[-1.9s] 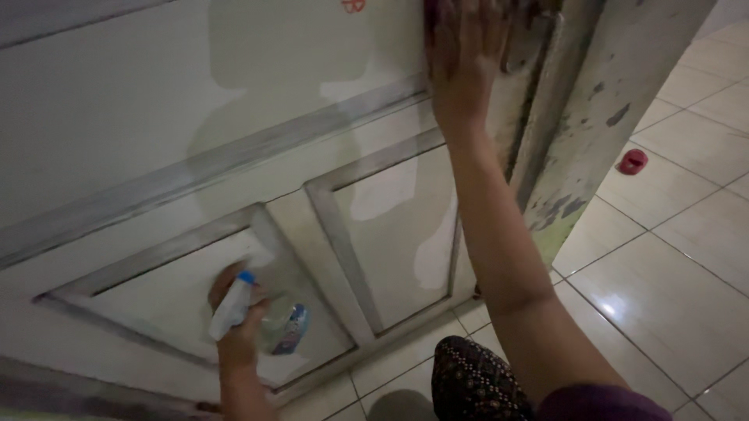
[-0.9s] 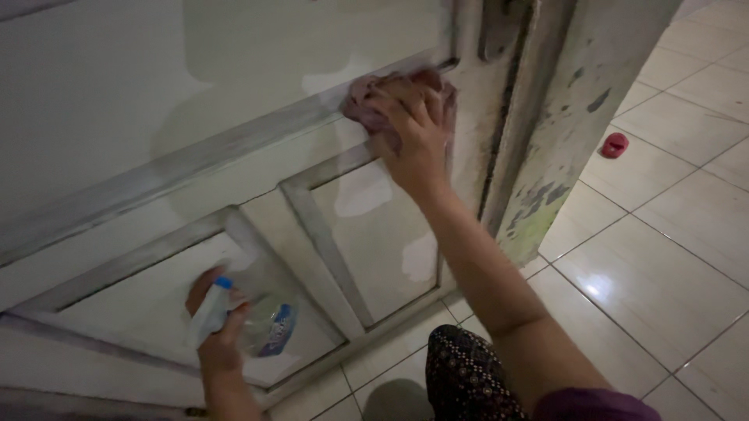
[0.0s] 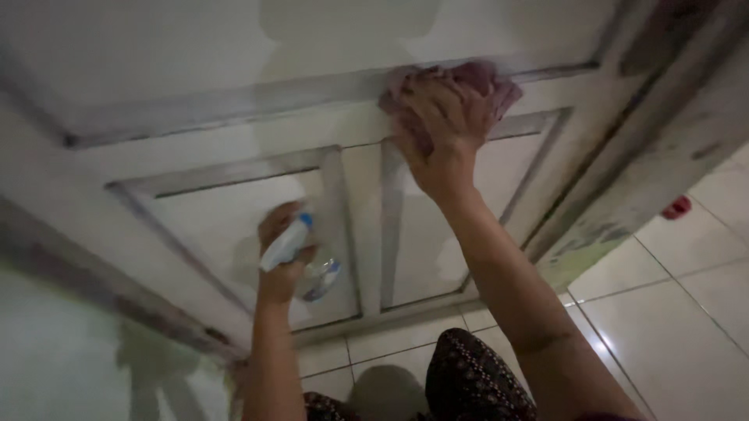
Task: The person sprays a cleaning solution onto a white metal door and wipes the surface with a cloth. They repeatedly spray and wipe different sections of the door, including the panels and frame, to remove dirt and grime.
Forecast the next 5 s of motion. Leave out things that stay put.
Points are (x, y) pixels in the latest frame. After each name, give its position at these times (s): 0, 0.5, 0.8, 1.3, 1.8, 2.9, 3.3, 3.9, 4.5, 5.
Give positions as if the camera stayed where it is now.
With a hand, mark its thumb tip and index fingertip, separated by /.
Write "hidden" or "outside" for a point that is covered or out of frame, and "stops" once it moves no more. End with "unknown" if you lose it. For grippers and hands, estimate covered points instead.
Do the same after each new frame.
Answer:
clear spray bottle with blue nozzle: (304, 263) (290, 258) (270, 273) (250, 285) (255, 283) (257, 286) (255, 287) (305, 281) (299, 286) (348, 255)
mauve cleaning cloth: (451, 99) (275, 107) (229, 114) (157, 107) (229, 105) (211, 107) (389, 96) (454, 137) (491, 146) (491, 149)
left hand: (313, 252)/(293, 211) (306, 246)/(283, 207) (284, 258)/(258, 223) (260, 265)/(230, 235) (264, 262)/(219, 222) (264, 265)/(221, 226) (259, 267)/(221, 225) (312, 259)/(276, 217) (304, 268)/(274, 228) (359, 227)/(354, 225)
right hand: (399, 122)/(409, 96) (216, 141)/(204, 117) (170, 148)/(155, 126) (93, 153)/(59, 132) (199, 148)/(176, 136) (185, 151)/(160, 140) (349, 124)/(341, 101) (415, 151)/(415, 140) (477, 150)/(482, 137) (479, 154)/(485, 142)

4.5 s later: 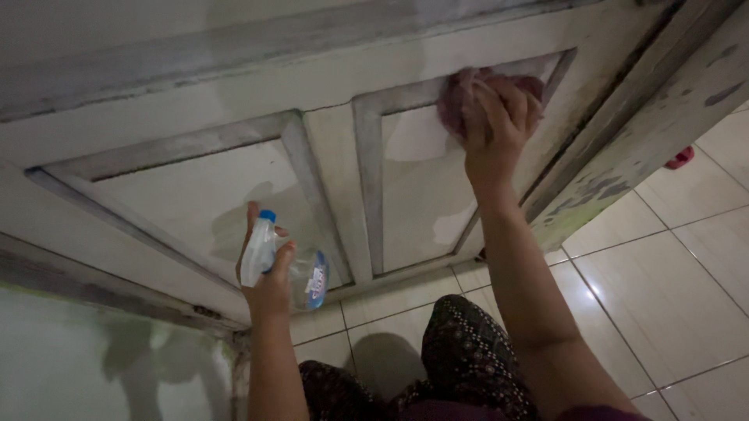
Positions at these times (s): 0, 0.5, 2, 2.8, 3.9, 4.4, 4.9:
clear spray bottle with blue nozzle: (288, 267) (337, 231) (367, 220) (307, 234) (316, 236) (310, 237) (307, 235)
mauve cleaning cloth: (486, 101) (485, 103) (458, 192) (482, 93) (475, 108) (408, 160) (413, 208)
left hand: (291, 248)/(254, 207) (346, 200)/(341, 198) (387, 191)/(380, 188) (314, 216)/(301, 170) (323, 221)/(306, 173) (317, 222)/(298, 172) (315, 220)/(298, 169)
right hand: (470, 106)/(475, 91) (472, 110)/(479, 96) (478, 190)/(472, 177) (443, 103)/(446, 94) (442, 115)/(443, 106) (370, 180)/(375, 164) (385, 227)/(385, 223)

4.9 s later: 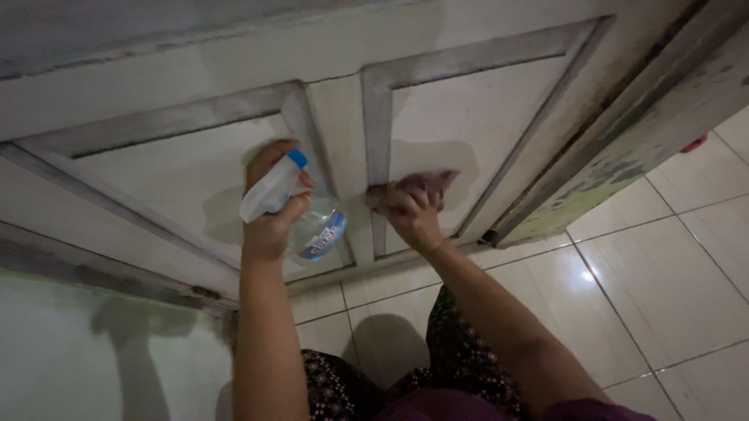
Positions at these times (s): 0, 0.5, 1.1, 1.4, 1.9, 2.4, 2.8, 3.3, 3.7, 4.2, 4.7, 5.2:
clear spray bottle with blue nozzle: (300, 215) (296, 217) (294, 222) (292, 220) (290, 222) (287, 222) (283, 224) stops
mauve cleaning cloth: (412, 189) (416, 105) (403, 211) (403, 168) (399, 147) (401, 219) (428, 141) (424, 163) (427, 194) (533, 77) (453, 185) (492, 119)
left hand: (307, 200)/(290, 146) (302, 201)/(281, 147) (298, 208)/(280, 152) (297, 206)/(278, 152) (294, 214)/(275, 157) (287, 214)/(268, 155) (282, 214)/(264, 155) (283, 214)/(264, 153) (270, 213)/(251, 155) (273, 217)/(254, 157) (269, 214)/(250, 149) (275, 214)/(253, 153)
right hand: (383, 210)/(383, 205) (371, 123)/(371, 117) (379, 228)/(379, 223) (362, 187)/(364, 174) (355, 164)/(361, 155) (384, 242)/(373, 235) (392, 161)/(392, 158) (394, 185)/(388, 181) (423, 224)/(402, 220) (496, 93)/(500, 85) (443, 208)/(428, 205) (466, 141)/(453, 149)

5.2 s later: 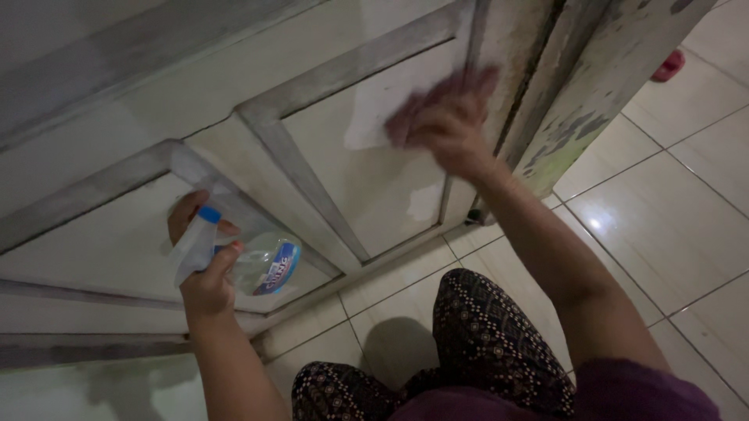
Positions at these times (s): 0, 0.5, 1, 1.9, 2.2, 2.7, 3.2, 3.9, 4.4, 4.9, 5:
clear spray bottle with blue nozzle: (242, 258) (240, 260) (236, 257) (243, 262) (245, 260) (252, 253) (247, 255) (244, 254) (296, 253) (334, 237) (339, 233)
mauve cleaning cloth: (442, 104) (392, 144) (397, 152) (384, 205) (438, 101) (443, 160) (401, 201) (434, 155) (469, 82) (474, 134) (472, 156)
left hand: (237, 251)/(200, 197) (235, 254)/(198, 200) (233, 246)/(195, 194) (241, 252)/(210, 199) (240, 250)/(205, 196) (239, 248)/(200, 196) (232, 251)/(196, 199) (228, 252)/(188, 202) (280, 246)/(262, 196) (328, 226)/(306, 165) (333, 225)/(312, 166)
right hand: (422, 132)/(411, 142) (371, 171)/(357, 170) (377, 174)/(373, 175) (374, 235)/(362, 236) (416, 123)/(413, 119) (426, 168)/(435, 157) (419, 189)/(429, 182) (409, 169)/(419, 153) (434, 112)/(458, 87) (453, 140)/(465, 128) (451, 164)/(459, 158)

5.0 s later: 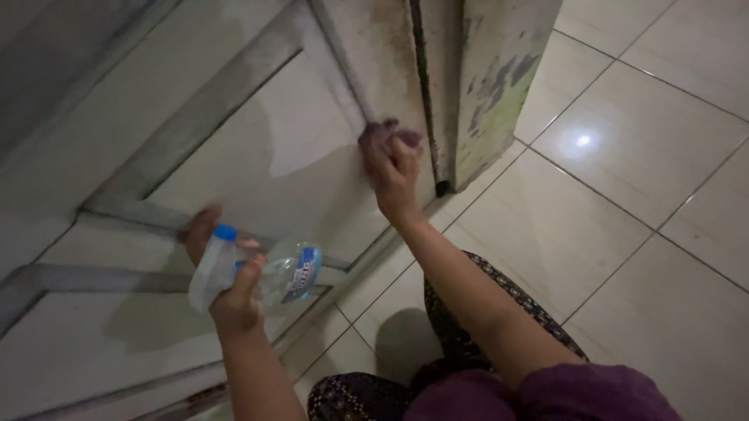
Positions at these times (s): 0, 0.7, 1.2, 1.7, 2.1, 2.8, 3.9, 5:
clear spray bottle with blue nozzle: (264, 274) (288, 258) (277, 254) (279, 246) (283, 243) (272, 248) (262, 250) (257, 252)
mauve cleaning cloth: (389, 145) (367, 175) (327, 78) (391, 199) (372, 171) (369, 163) (366, 33) (335, 57)
left hand: (254, 268)/(213, 217) (277, 253)/(271, 237) (270, 236)/(263, 227) (274, 232)/(266, 223) (281, 235)/(274, 219) (265, 232)/(257, 219) (255, 238)/(247, 223) (254, 235)/(245, 223)
right hand: (373, 158)/(376, 151) (362, 196)/(360, 171) (315, 120)/(317, 88) (384, 208)/(383, 192) (369, 187)/(372, 166) (372, 167)/(373, 150) (339, 62)/(350, 28) (300, 94)/(307, 52)

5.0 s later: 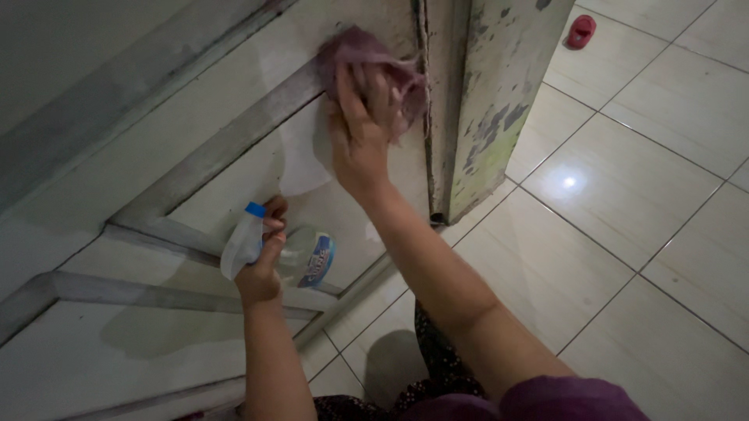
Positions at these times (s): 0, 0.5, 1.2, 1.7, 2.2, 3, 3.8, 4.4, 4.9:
clear spray bottle with blue nozzle: (284, 253) (283, 254) (286, 253) (290, 242) (290, 242) (297, 242) (289, 237) (218, 318) (174, 369)
mauve cleaning cloth: (372, 80) (386, 164) (397, 109) (408, 205) (402, 74) (400, 32) (394, 68) (384, 83) (374, 90)
left hand: (282, 237)/(276, 225) (280, 238)/(274, 225) (284, 239)/(279, 226) (286, 227)/(282, 209) (290, 228)/(285, 212) (297, 222)/(292, 206) (289, 218)/(286, 204) (203, 293)/(196, 293) (152, 349)/(149, 351)
right hand: (337, 110)/(348, 74) (371, 181)/(368, 166) (386, 118)/(395, 96) (426, 184)/(427, 180) (383, 77)/(411, 48) (383, 39)/(393, 7) (388, 68)/(394, 40) (380, 82)/(390, 60) (375, 85)/(383, 59)

